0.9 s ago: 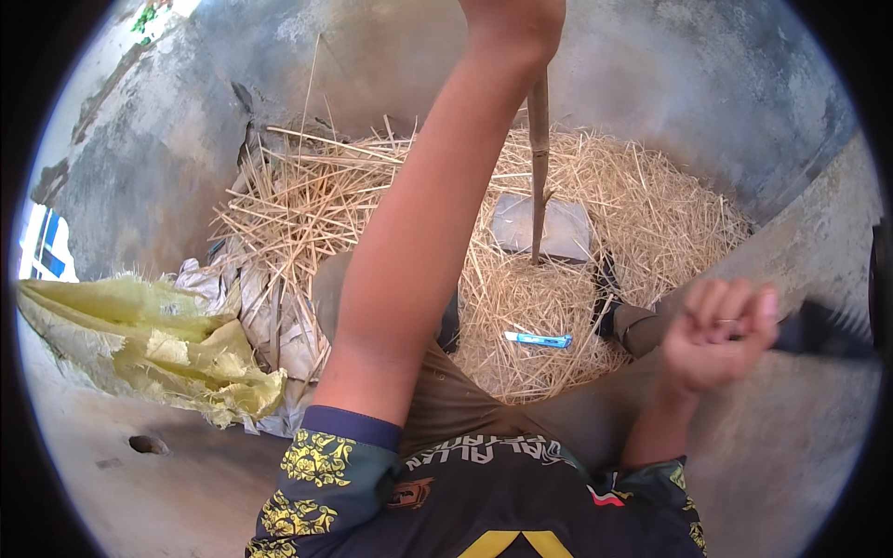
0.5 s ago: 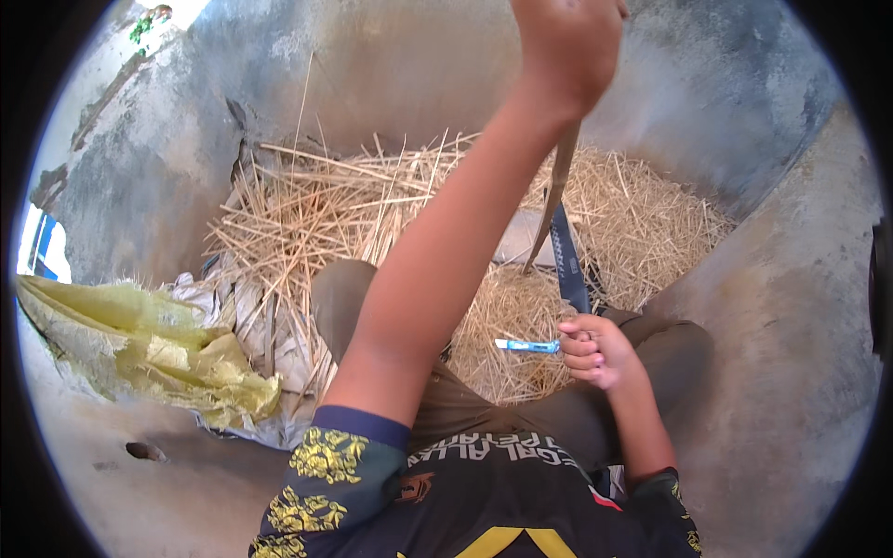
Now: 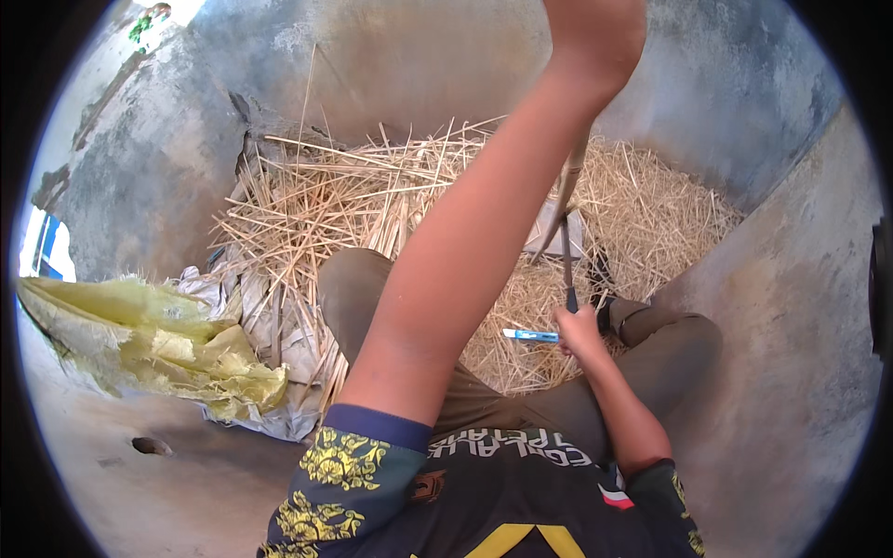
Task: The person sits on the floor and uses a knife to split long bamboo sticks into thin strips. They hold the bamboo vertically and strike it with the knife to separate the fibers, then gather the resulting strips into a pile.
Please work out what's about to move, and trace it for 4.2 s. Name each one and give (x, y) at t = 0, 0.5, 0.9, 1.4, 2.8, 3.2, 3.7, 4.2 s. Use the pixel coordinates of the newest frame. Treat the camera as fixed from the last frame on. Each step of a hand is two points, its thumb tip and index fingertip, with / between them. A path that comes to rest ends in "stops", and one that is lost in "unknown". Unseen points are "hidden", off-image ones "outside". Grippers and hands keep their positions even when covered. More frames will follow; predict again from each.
long bamboo stick: (575, 165) (546, 130) (540, 190) (528, 137) (541, 151) (510, 136) (516, 129) (530, 132)
large black-bladed knife: (568, 265) (605, 196) (563, 264) (563, 238) (561, 257) (536, 242) (553, 242) (549, 250)
right hand: (556, 311)/(561, 317) (579, 263)/(607, 286) (547, 308)/(558, 323) (557, 296)/(575, 310) (557, 280)/(558, 295) (522, 270)/(530, 289) (538, 286)/(558, 310) (550, 271)/(552, 285)

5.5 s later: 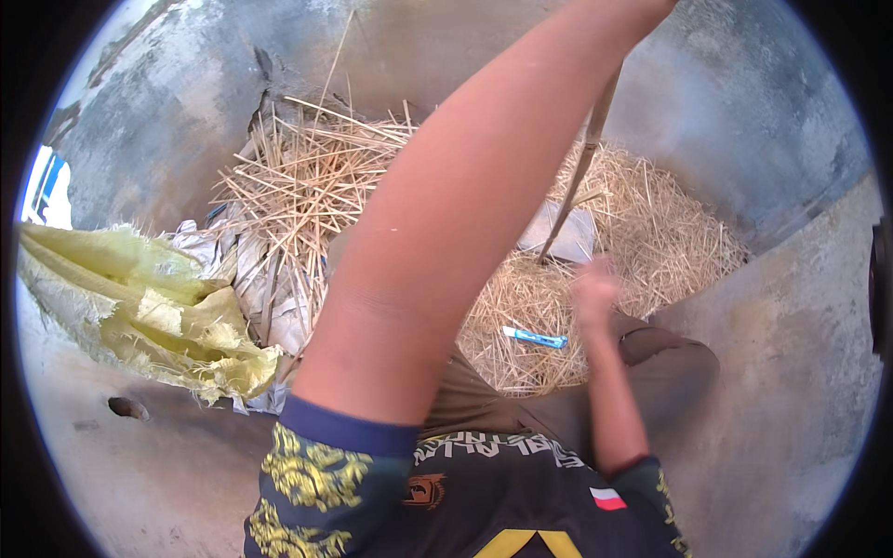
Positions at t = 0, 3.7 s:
right hand: (608, 265)/(613, 264) (507, 289)/(516, 298)

